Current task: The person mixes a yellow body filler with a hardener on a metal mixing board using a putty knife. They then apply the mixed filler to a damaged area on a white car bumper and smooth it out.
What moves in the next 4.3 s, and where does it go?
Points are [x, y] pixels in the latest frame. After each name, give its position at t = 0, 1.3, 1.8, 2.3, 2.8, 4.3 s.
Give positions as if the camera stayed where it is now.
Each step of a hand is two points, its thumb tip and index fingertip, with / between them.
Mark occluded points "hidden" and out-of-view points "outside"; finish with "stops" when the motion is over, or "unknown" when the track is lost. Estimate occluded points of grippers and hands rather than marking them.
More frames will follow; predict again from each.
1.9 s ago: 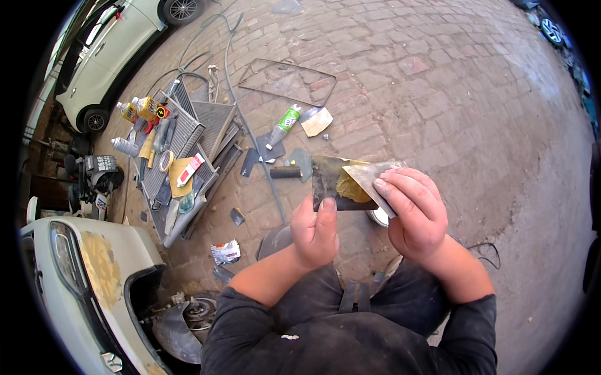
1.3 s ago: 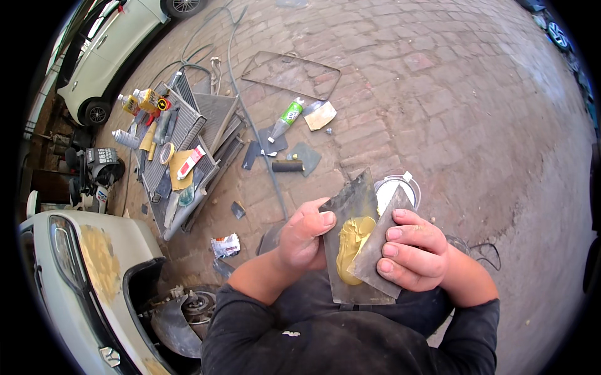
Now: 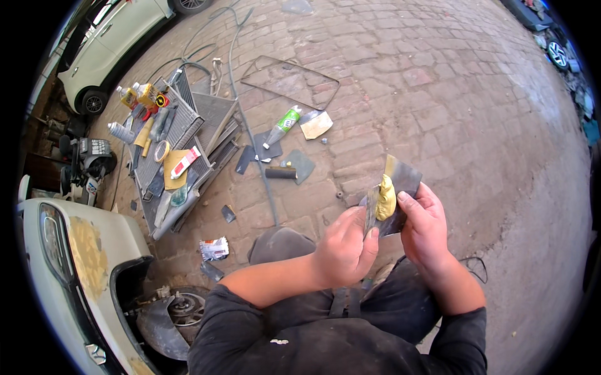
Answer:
metal mixing board with yellow filler: [372, 211] [377, 191] [442, 179] [79, 331] [131, 338] hidden
flat metal putty scraper: [399, 190] [416, 158] [346, 187] [206, 241] [165, 217] hidden
left hand: [375, 235]/[373, 213] [349, 181]/[371, 175] [378, 132]/[426, 146] [72, 302]/[103, 267] [126, 346]/[137, 331] unknown
right hand: [403, 194]/[395, 179] [414, 166]/[412, 155] [398, 161]/[383, 171] [213, 247]/[211, 237] [169, 206]/[174, 194] outside

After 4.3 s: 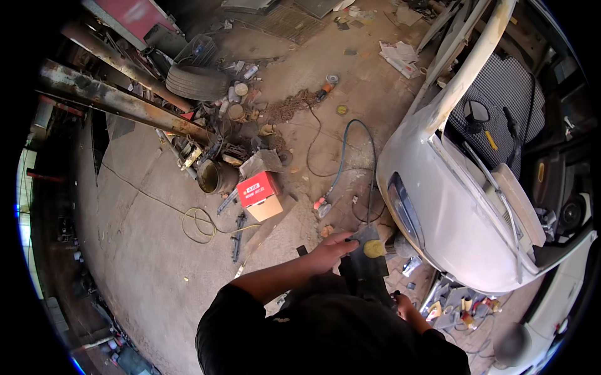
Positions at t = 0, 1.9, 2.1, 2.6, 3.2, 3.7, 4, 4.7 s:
metal mixing board with yellow filler: [369, 251] [418, 31] [428, 33] [449, 45] [438, 44] [386, 65] [320, 99] [286, 116]
dark green rubber spreader: hidden [442, 68] [432, 58] [409, 53] [397, 44] [352, 58] [300, 97] [277, 111]
left hand: [356, 243]/[364, 241] [417, 16]/[428, 24] [431, 20]/[441, 30] [460, 40]/[462, 49] [451, 41]/[453, 50] [400, 61]/[394, 67] [338, 98]/[329, 104] [307, 164]/[311, 163]
right hand: [393, 294]/[390, 296] [445, 51]/[450, 56] [435, 44]/[441, 50] [415, 42]/[416, 50] [404, 34]/[406, 41] [356, 48]/[362, 60] [304, 92]/[304, 97] [277, 113]/[276, 114]

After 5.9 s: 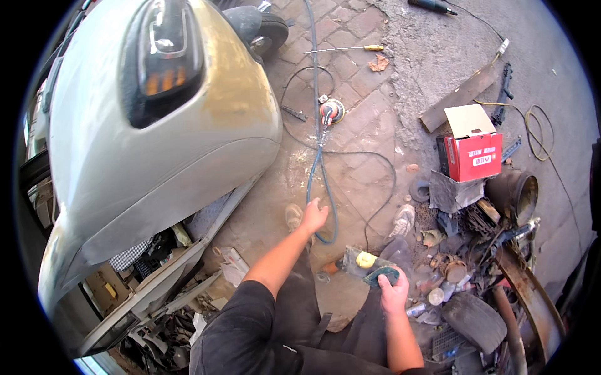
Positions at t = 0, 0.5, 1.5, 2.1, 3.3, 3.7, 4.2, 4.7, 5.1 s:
metal mixing board with yellow filler: [366, 264] [231, 358] hidden [89, 347] [91, 360] [95, 359] [94, 360] [97, 363] [97, 366]
dark green rubber spreader: [381, 277] outside hidden [64, 312] hidden hidden hidden hidden hidden
left hand: [323, 206]/[317, 198] [191, 349]/[224, 343] unknown
right hand: [380, 277]/[384, 271] outside/[272, 373] unknown

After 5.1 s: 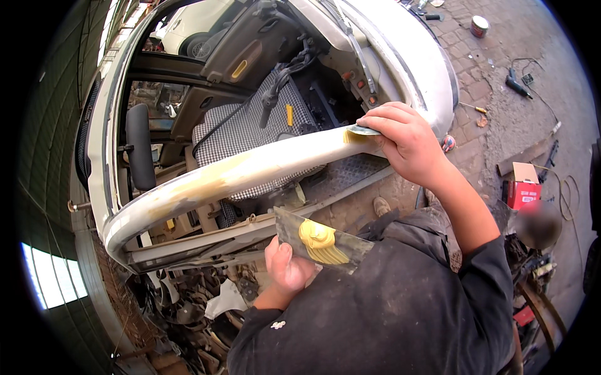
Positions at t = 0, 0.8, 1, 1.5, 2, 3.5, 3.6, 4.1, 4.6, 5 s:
metal mixing board with yellow filler: [321, 242] [317, 241] [316, 241] [306, 241] [293, 243] [284, 234] [282, 234] [267, 244] [287, 238] [314, 257]
dark green rubber spreader: [363, 131] [348, 136] [354, 167] [387, 124] [304, 132] [375, 152] [327, 174] [366, 155] [350, 189] [340, 245]
left hand: [281, 247]/[295, 221] [279, 248]/[292, 221] [278, 247]/[291, 221] [272, 243]/[287, 221] [264, 240]/[280, 223] [256, 234]/[268, 213] [254, 233]/[267, 214] [241, 240]/[252, 224] [257, 232]/[275, 218] [284, 241]/[312, 234]
right hand: [385, 140]/[367, 125] [368, 141]/[353, 127] [374, 168]/[358, 155] [388, 119]/[390, 120] [307, 140]/[319, 139] [378, 151]/[376, 136] [335, 176]/[334, 157] [369, 158]/[373, 143] [358, 196]/[358, 176] [328, 251]/[334, 235]

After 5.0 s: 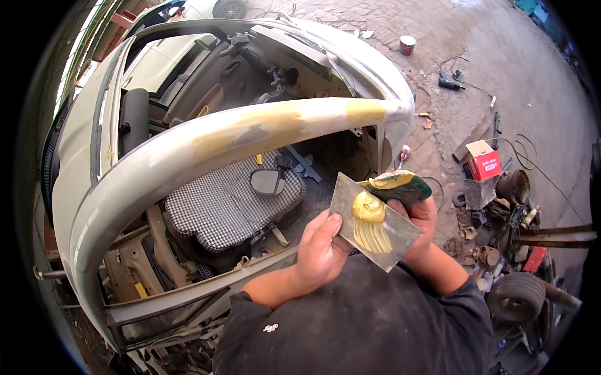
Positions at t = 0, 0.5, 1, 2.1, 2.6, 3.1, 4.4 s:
metal mixing board with yellow filler: [372, 222] [387, 237] [428, 233] [488, 230] [482, 236] [478, 251] [464, 237]
dark green rubber spreader: [398, 187] [399, 200] [447, 179] [501, 177] [493, 184] [482, 192] [445, 186]
left hand: [335, 217]/[359, 202] [348, 234]/[372, 218] [397, 231]/[415, 214] [468, 218]/[477, 209] [462, 220]/[473, 215] [458, 230]/[466, 230] [438, 216]/[452, 212]
right hand: [387, 203]/[390, 178] [382, 229]/[383, 197] [447, 190]/[447, 167] [496, 187]/[500, 168] [487, 191]/[491, 180] [489, 180]/[482, 181] [451, 184]/[451, 165]

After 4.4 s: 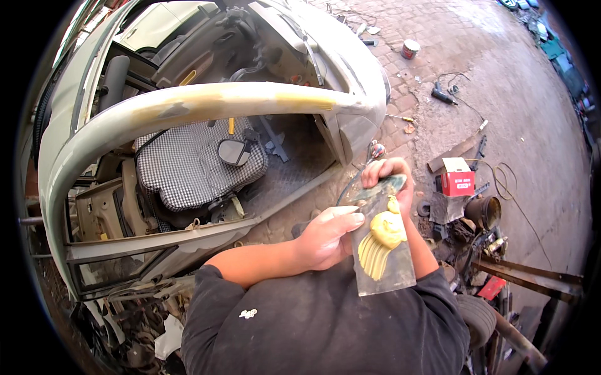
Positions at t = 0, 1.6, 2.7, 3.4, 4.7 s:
metal mixing board with yellow filler: [382, 245] [337, 223] [319, 216] [329, 214] [344, 181]
dark green rubber spreader: [374, 188] [394, 242] [386, 257] [457, 199] [440, 181]
left hand: [355, 216]/[375, 216] [313, 200]/[338, 199] [298, 186]/[317, 184] [309, 191]/[331, 188] [311, 180]/[325, 168]
right hand: [379, 187]/[386, 168] [389, 241]/[387, 246] [382, 255]/[381, 258] [461, 183]/[452, 189] [438, 185]/[446, 172]

